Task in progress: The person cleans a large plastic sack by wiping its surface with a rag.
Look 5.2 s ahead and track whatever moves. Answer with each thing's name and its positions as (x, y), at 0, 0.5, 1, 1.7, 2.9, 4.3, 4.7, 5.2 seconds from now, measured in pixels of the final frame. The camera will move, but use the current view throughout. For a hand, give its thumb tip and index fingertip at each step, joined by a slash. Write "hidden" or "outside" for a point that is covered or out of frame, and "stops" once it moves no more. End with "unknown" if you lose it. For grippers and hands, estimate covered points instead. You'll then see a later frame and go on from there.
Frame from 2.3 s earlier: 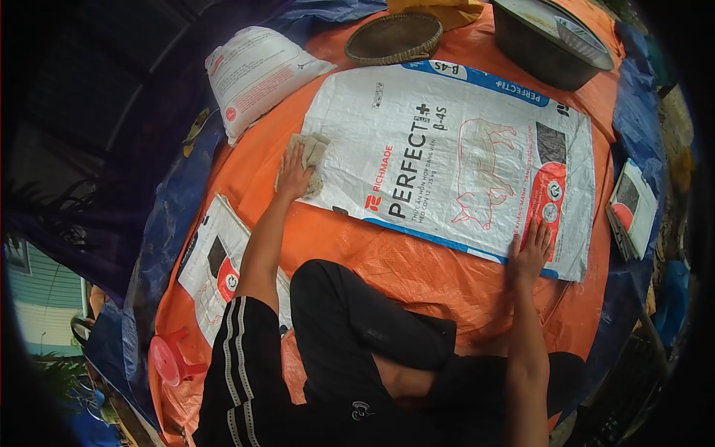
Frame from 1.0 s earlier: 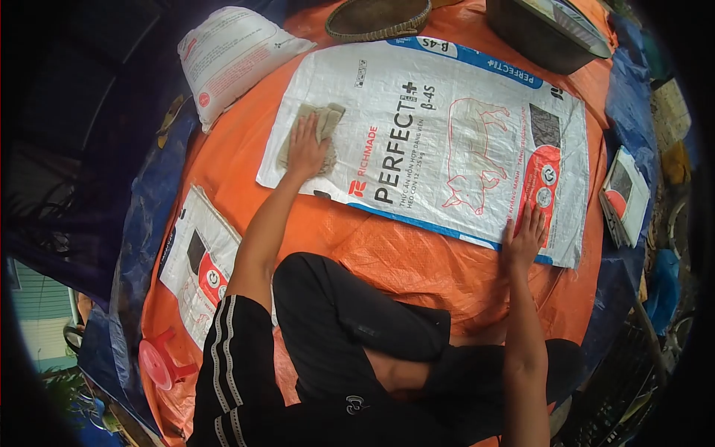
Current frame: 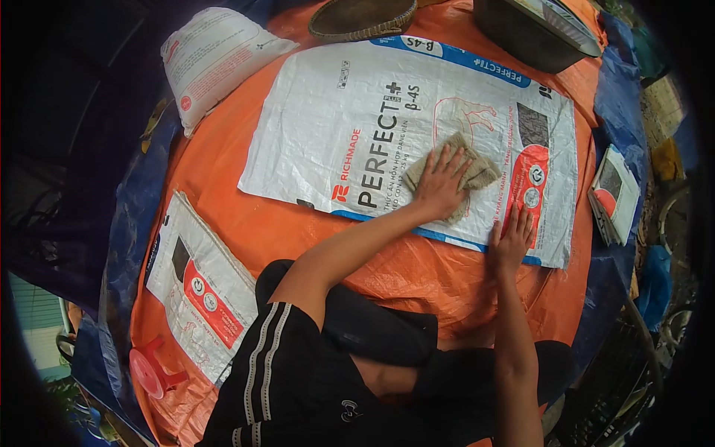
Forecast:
beige cloth rag: (452, 173) (310, 132) (292, 130) (430, 133) (340, 139) hidden (354, 129) (433, 119)
left hand: (470, 192)/(471, 159) (326, 133)/(310, 109) (308, 132)/(293, 111) (446, 140)/(437, 113) (353, 151)/(352, 122) unknown
right hand: (499, 223)/(518, 203) (500, 223)/(516, 203) (499, 223)/(517, 202) (499, 223)/(516, 202) (461, 214)/(512, 176) (455, 216)/(513, 175) unknown

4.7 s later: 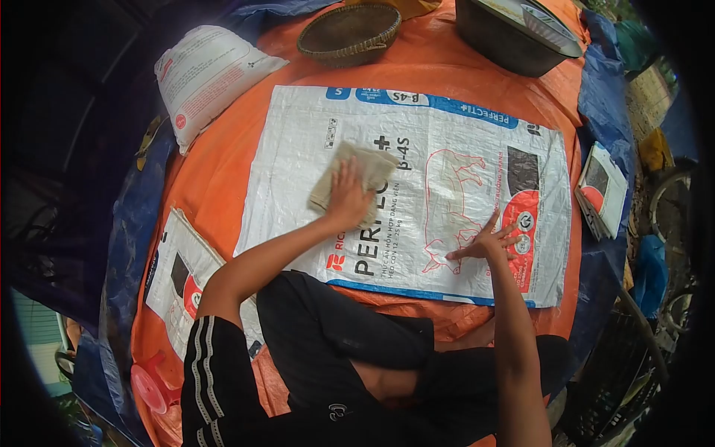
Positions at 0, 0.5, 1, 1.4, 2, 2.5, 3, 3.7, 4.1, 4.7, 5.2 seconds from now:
beige cloth rag: (353, 181) (429, 164) (282, 148) (295, 149) (445, 160) (333, 126) (271, 129) (449, 151) (383, 118) (273, 118) (419, 163)
left hand: (373, 188)/(358, 160) (448, 174)/(434, 142) (297, 145)/(279, 125) (315, 148)/(299, 130) (465, 173)/(454, 144) (353, 123)/(332, 104) (288, 122)/(269, 109) (468, 169)/(464, 138) (400, 123)/(385, 99) (289, 115)/(271, 101) (438, 180)/(433, 147)

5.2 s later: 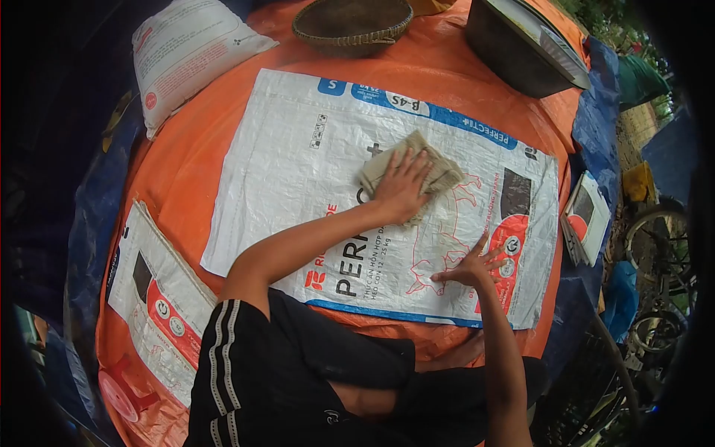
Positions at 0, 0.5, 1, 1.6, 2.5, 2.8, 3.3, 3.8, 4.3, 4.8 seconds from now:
beige cloth rag: (411, 174) (429, 122) (301, 90) (269, 123) (299, 179) (428, 248) (429, 241) (454, 242) (464, 253) (375, 269)
left hand: (432, 195)/(430, 160) (448, 132)/(439, 103) (321, 88)/(303, 71) (284, 130)/(272, 104) (317, 190)/(309, 162) (388, 237)/(388, 204) (354, 220)/(339, 190) (354, 215)/(339, 186) (354, 210)/(338, 182) (355, 207)/(340, 179)
right hand: (433, 279)/(492, 235) (434, 278)/(491, 236) (434, 279)/(492, 235) (432, 279)/(493, 239) (439, 281)/(493, 240) (460, 292)/(494, 275) (408, 277)/(433, 231) (445, 254)/(460, 237) (447, 259)/(465, 237) (346, 280)/(369, 257)

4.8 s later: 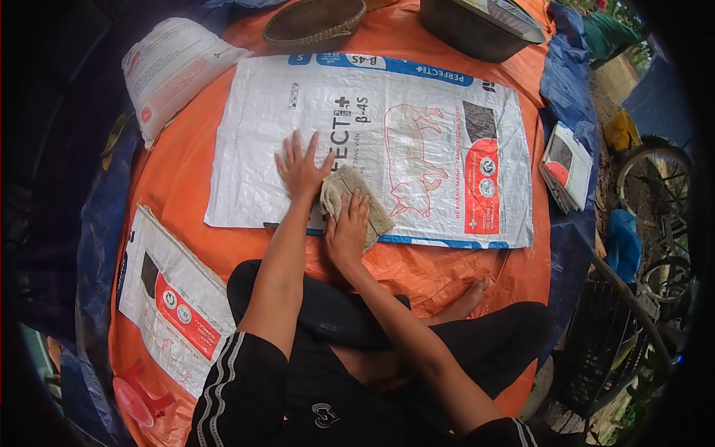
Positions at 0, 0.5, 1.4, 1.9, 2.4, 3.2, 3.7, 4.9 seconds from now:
beige cloth rag: (355, 206) (482, 221) (381, 219) (428, 204) (517, 216) (381, 187) (498, 197) (412, 177)
right hand: (330, 218)/(348, 192) (463, 221)/(488, 213) (358, 233)/(371, 221) (409, 198)/(435, 176) (506, 205)/(524, 194) (355, 189)/(371, 161) (484, 183)/(504, 174) (388, 173)/(411, 147)

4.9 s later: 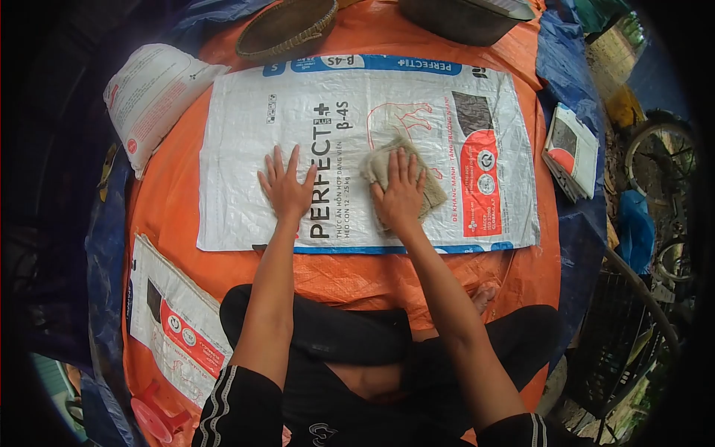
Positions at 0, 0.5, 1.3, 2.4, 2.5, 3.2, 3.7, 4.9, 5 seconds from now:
beige cloth rag: (403, 183) (521, 186) (369, 197) (517, 165) (517, 164) (446, 220) (375, 175) (463, 192) (407, 199)
right hand: (376, 182)/(398, 152) (504, 173)/(520, 160) (339, 212)/(346, 177) (502, 151)/(520, 141) (503, 150)/(522, 140) (418, 226)/(432, 198) (347, 185)/(358, 151) (432, 200)/(447, 172) (379, 213)/(389, 179)

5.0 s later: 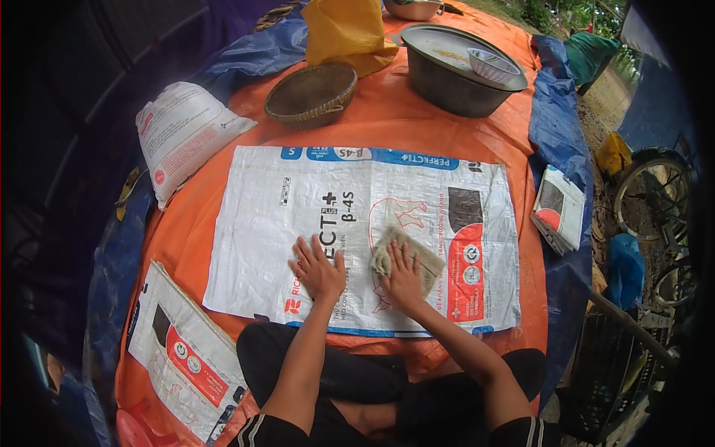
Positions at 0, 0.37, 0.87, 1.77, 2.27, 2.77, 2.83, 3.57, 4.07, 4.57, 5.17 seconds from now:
beige cloth rag: (407, 261) (384, 219) (491, 225) (445, 210) (416, 201) (503, 209) (506, 208) (377, 220) (412, 182) (501, 196) (424, 213)
right hand: (382, 273)/(392, 244) (358, 228)/(368, 200) (472, 221)/(487, 202) unknown

